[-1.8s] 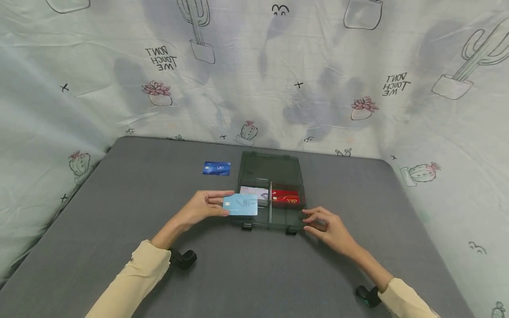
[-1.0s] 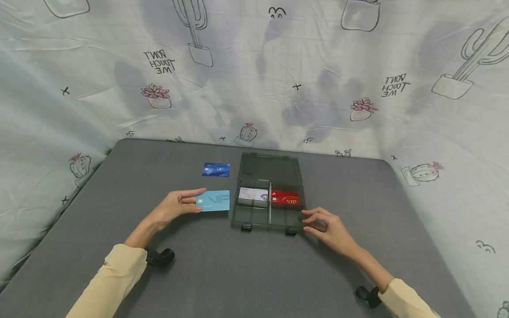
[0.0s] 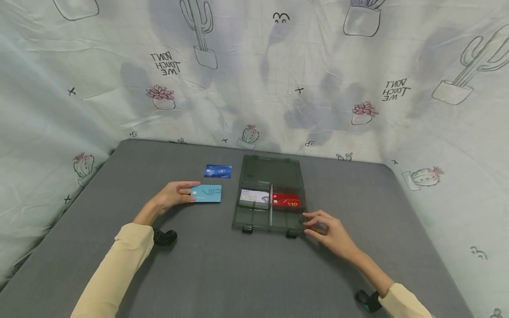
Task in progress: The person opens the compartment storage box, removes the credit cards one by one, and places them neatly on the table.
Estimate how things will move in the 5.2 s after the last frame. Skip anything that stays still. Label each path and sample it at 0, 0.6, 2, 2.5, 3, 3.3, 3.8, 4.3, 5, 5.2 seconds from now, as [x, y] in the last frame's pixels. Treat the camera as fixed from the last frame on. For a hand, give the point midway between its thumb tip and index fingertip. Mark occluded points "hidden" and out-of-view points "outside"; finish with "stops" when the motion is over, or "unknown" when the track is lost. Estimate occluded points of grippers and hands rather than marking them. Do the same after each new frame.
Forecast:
light blue VIP card: [206, 193] [211, 187] [214, 191] [215, 189] stops
left hand: [193, 192] [199, 185] [201, 190] [201, 189] [203, 187] [202, 184] [220, 183] [261, 190] [274, 190] [277, 190]

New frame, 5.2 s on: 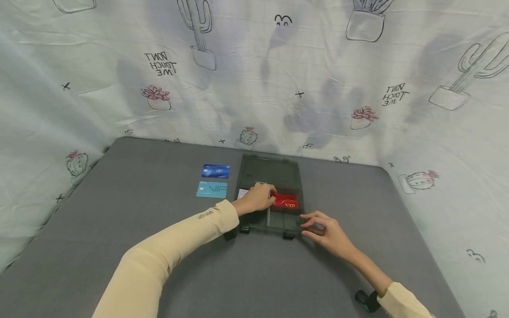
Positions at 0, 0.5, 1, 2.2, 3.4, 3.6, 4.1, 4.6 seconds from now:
red VIP card: [284, 201] [285, 203] [284, 202] [286, 200] [288, 197] [289, 197] [288, 197] [285, 189]
left hand: [274, 196] [277, 201] [275, 202] [277, 196] [286, 194] [285, 198] [285, 196] [277, 188]

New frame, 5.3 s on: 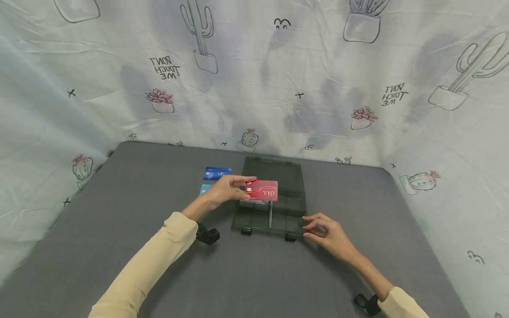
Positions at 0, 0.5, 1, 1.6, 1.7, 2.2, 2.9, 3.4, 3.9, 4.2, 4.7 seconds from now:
red VIP card: [261, 190] [240, 192] [225, 196] [209, 207] [207, 208] [207, 214] stops
left hand: [250, 189] [228, 190] [212, 196] [196, 205] [195, 207] [196, 212] [196, 212] stops

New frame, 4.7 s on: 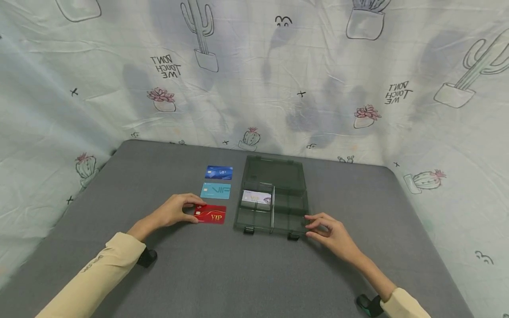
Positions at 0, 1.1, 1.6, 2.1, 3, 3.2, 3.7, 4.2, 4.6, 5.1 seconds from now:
left hand: [198, 215] [207, 198] [223, 194] [237, 191] [244, 196] [249, 196] [248, 195] [244, 200] [245, 194] [248, 187]

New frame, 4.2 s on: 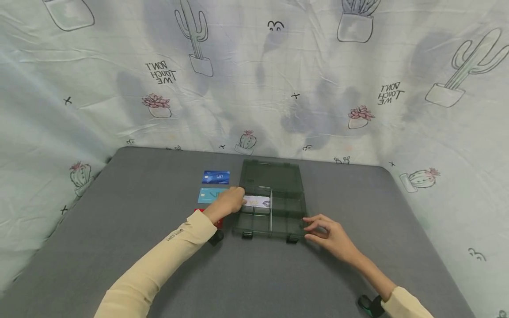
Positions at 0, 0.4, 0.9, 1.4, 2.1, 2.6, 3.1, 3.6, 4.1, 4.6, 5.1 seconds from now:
white VIP card: [255, 201] [256, 200] [256, 197] [258, 198] [257, 198] [257, 197] [253, 195] [248, 198] [243, 203] [241, 213] [235, 233]
left hand: [241, 203] [242, 196] [244, 189] [253, 193] [249, 195] [248, 196] [243, 193] [237, 198] [231, 204] [228, 212] [221, 232]

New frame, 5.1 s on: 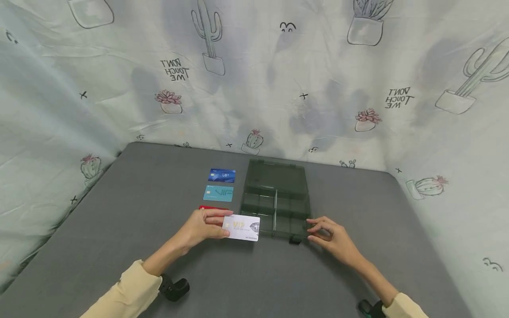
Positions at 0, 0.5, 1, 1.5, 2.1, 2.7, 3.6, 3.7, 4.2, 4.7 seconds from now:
white VIP card: [241, 227] [230, 245] [214, 251] [202, 249] [195, 246] [194, 244] [203, 242] stops
left hand: [228, 226] [216, 242] [200, 248] [189, 246] [181, 244] [181, 240] [191, 239] [191, 240] [192, 243] [194, 244]

